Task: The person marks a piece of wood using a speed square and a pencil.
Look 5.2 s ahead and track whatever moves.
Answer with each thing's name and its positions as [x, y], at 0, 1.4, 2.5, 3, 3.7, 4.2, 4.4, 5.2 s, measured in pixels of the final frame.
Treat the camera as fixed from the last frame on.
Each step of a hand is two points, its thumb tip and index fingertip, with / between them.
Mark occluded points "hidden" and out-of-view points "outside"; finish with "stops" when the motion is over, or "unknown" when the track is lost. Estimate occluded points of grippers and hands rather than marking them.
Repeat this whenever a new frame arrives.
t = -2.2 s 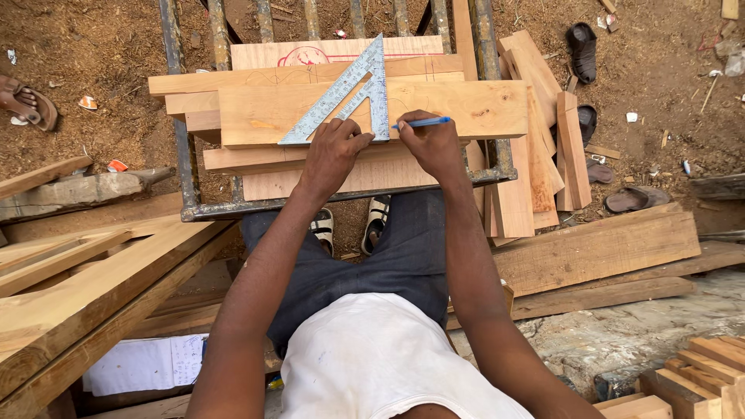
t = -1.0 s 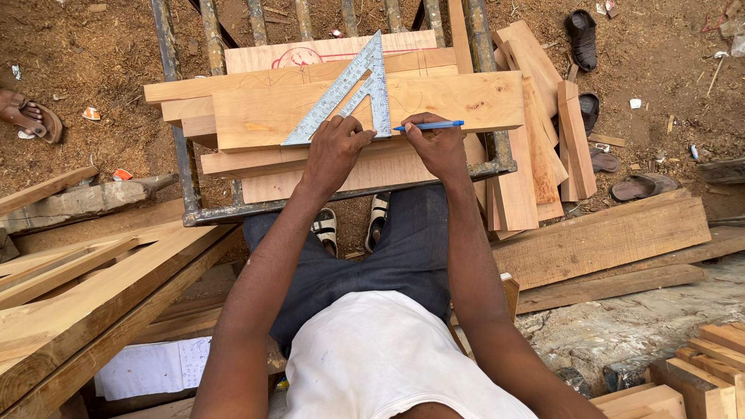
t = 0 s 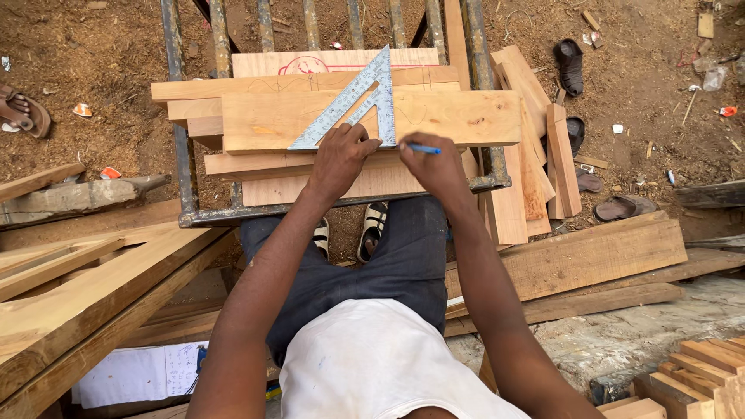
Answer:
metal speed square: [360, 111] [394, 100] [397, 99] [358, 126] [348, 111] [355, 112] stops
blue pen: [421, 148] [483, 168] [458, 135] [413, 180] [417, 143] [424, 144] [436, 127] [330, 108]
left hand: [367, 148]/[378, 144] [402, 141]/[411, 133] [402, 139]/[412, 136] [344, 142]/[341, 136] [363, 157]/[368, 148] [373, 156]/[375, 154] [374, 154]/[377, 152] [374, 153]/[377, 137]
right hand: [403, 148]/[403, 145] [463, 156]/[459, 151] [438, 131]/[439, 130] [394, 183]/[405, 158] [397, 154]/[399, 138] [403, 154]/[412, 142] [421, 120]/[415, 107] [322, 129]/[337, 123]

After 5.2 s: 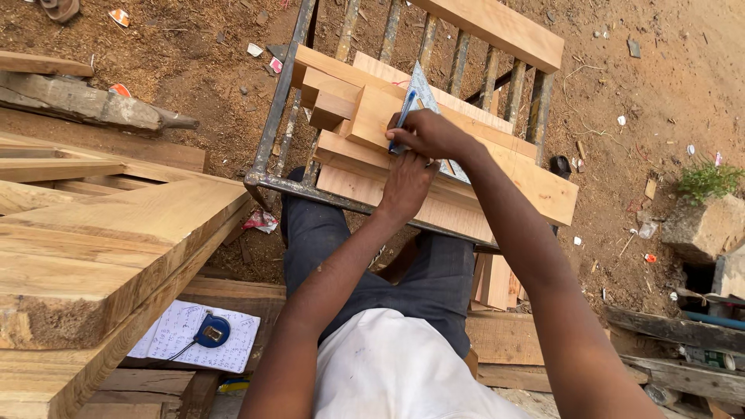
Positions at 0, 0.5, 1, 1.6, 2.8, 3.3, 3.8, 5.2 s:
metal speed square: [426, 126] [420, 127] [418, 128] [418, 125] [417, 132] [407, 134] [279, 134] [274, 215]
blue pen: [403, 116] [435, 108] [408, 116] [396, 117] [396, 88] [455, 70] [543, 191] [455, 151]
left hand: [426, 172]/[434, 159] [419, 174]/[423, 174] [417, 173]/[421, 171] [416, 173]/[419, 172] [420, 180]/[422, 173] [415, 180]/[418, 178] [292, 162]/[277, 146] [298, 246]/[292, 233]
right hand: [390, 132]/[399, 132] [412, 117]/[412, 123] [390, 127]/[391, 130] [380, 134]/[386, 132] [385, 110]/[389, 108] [428, 81]/[422, 88] [538, 174]/[521, 171] [429, 153]/[429, 152]

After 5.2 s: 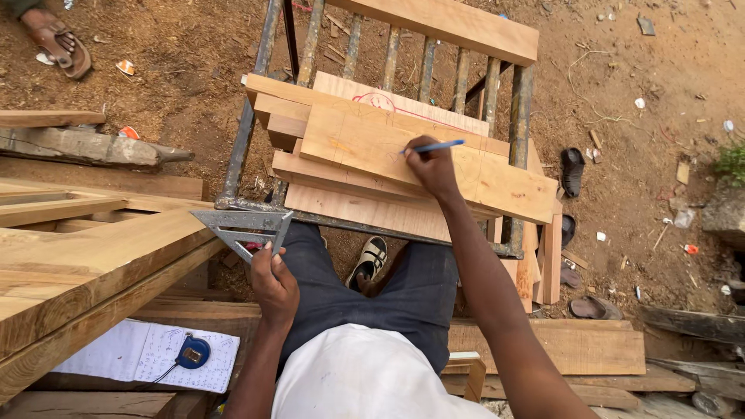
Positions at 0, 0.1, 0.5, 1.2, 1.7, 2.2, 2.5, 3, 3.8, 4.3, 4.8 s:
metal speed square: [250, 229] [249, 231] [232, 219] [241, 200] [233, 185] [263, 185] [329, 199] [428, 230] [561, 252] [613, 260] [462, 152]
blue pen: [434, 147] [447, 146] [448, 157] [549, 227] [564, 245] [548, 296] [569, 282] [462, 293] [582, 324] [625, 336] [443, 208]
wide yellowish wooden plank: [427, 161] [427, 161] [422, 157] [561, 205] [568, 248] [554, 234] stops
wide pinkish wooden plank: [382, 186] [382, 186] [382, 186] [382, 186] [382, 186] [382, 186] [382, 186] [382, 186] [380, 209] [387, 120] [389, 126]
left hand: [278, 256]/[268, 245] [278, 258]/[268, 246] [263, 249]/[250, 238] [261, 235]/[254, 224] [254, 228]/[245, 217] [287, 229]/[272, 216] [346, 250]/[352, 241] [413, 270]/[421, 255] [372, 212]/[384, 196] [382, 128]/[393, 117] [397, 158]/[399, 133]
right hand: [408, 153]/[408, 151] [419, 146]/[418, 143] [419, 192]/[446, 130] [524, 218]/[578, 215] [541, 230]/[581, 239] [567, 283]/[563, 274] [585, 272]/[571, 254] [456, 254]/[446, 246] [608, 291]/[601, 279] [656, 314]/[638, 292] [430, 204]/[437, 180]

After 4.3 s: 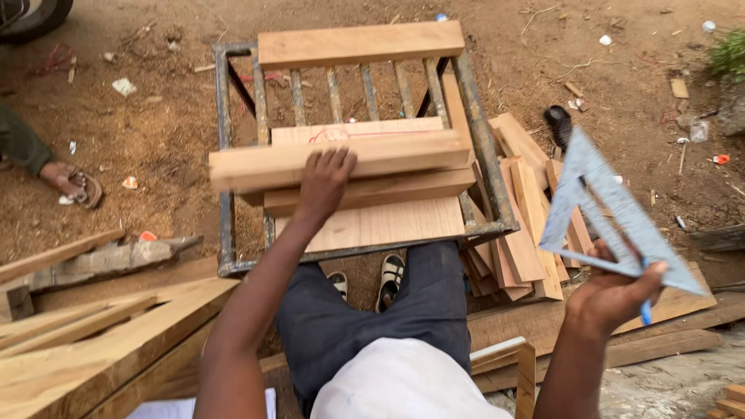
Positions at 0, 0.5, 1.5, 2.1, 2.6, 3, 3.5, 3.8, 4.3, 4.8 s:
metal speed square: [605, 221] [421, 164] [365, 144] [362, 141] [359, 142] [358, 141] [359, 143] [361, 143] stops
blue pen: [645, 297] [421, 220] [423, 255] [423, 253] [427, 150] [419, 146] [418, 152] [414, 142] [449, 167] [447, 170]
wide pinkish wooden plank: [340, 159] [312, 170] stops
left hand: [344, 166]/[350, 153] [354, 191]/[353, 167] [370, 188]/[368, 173] [370, 175]/[370, 170] [369, 177]/[368, 173] [366, 177]/[364, 173] [368, 179]/[366, 173] [368, 180]/[367, 173] stops
right hand: [664, 266]/[647, 247] [409, 220]/[406, 197] [408, 247]/[411, 237] [412, 244]/[411, 232] [410, 147]/[407, 143] [403, 151]/[403, 151] [405, 161]/[406, 163] [401, 149]/[402, 148] [431, 167]/[431, 166] [432, 168]/[429, 167]

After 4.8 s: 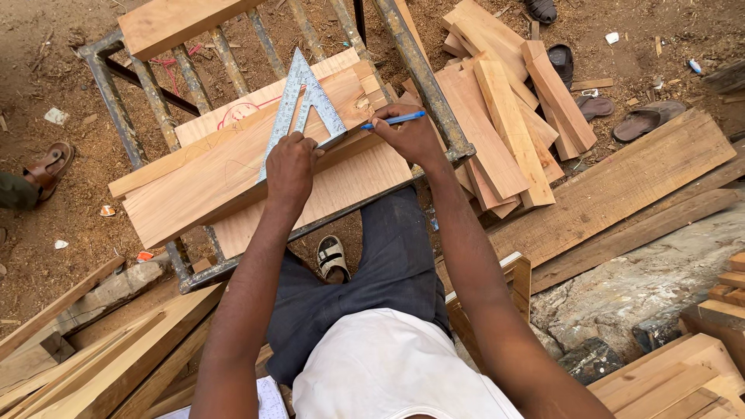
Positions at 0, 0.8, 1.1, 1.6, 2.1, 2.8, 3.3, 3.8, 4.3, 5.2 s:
metal speed square: [302, 114] [303, 113] [304, 114] [303, 115] [303, 115] [307, 122] [310, 121] [301, 142] [282, 179] [299, 140]
blue pen: [393, 120] [392, 121] [392, 121] [386, 119] [351, 87] [367, 118] [353, 107] [384, 197] [342, 191] [365, 141]
left hand: [322, 153]/[311, 151] [324, 153]/[313, 152] [326, 155]/[311, 154] [327, 154]/[310, 154] [326, 156]/[315, 145] [319, 154]/[324, 151] [319, 153]/[327, 151] [304, 172]/[303, 163] [311, 225]/[310, 219] [335, 173]/[335, 169]
right hand: [376, 123]/[375, 122] [375, 122]/[374, 122] [374, 124]/[373, 123] [368, 121]/[367, 121] [337, 90]/[337, 87] [350, 129]/[355, 128] [339, 112]/[341, 109] [364, 200]/[359, 179] [331, 198]/[318, 185] [353, 157]/[347, 143]

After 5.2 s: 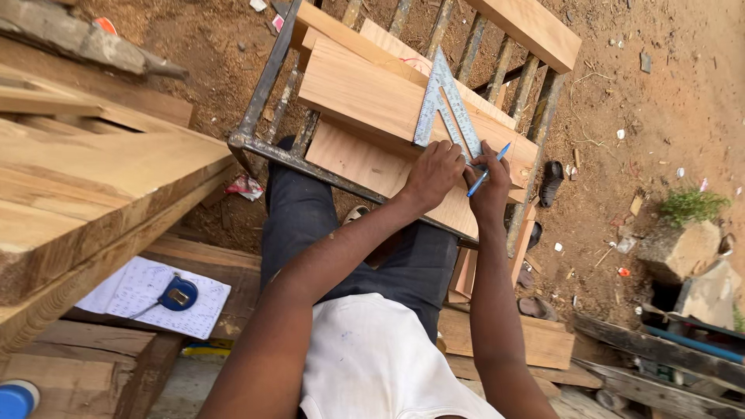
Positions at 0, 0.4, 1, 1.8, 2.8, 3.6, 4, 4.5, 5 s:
blue pen: [489, 169] [489, 169] [517, 142] [428, 111] [494, 123] [453, 120] [437, 122] [436, 113] [478, 114]
right hand: [463, 169]/[475, 157] [464, 169]/[476, 161] [503, 127]/[492, 111] [415, 111]/[425, 130] [475, 113]/[468, 108] [435, 131]/[432, 128] [420, 136]/[424, 136] [421, 132]/[428, 127] [450, 118]/[447, 116]

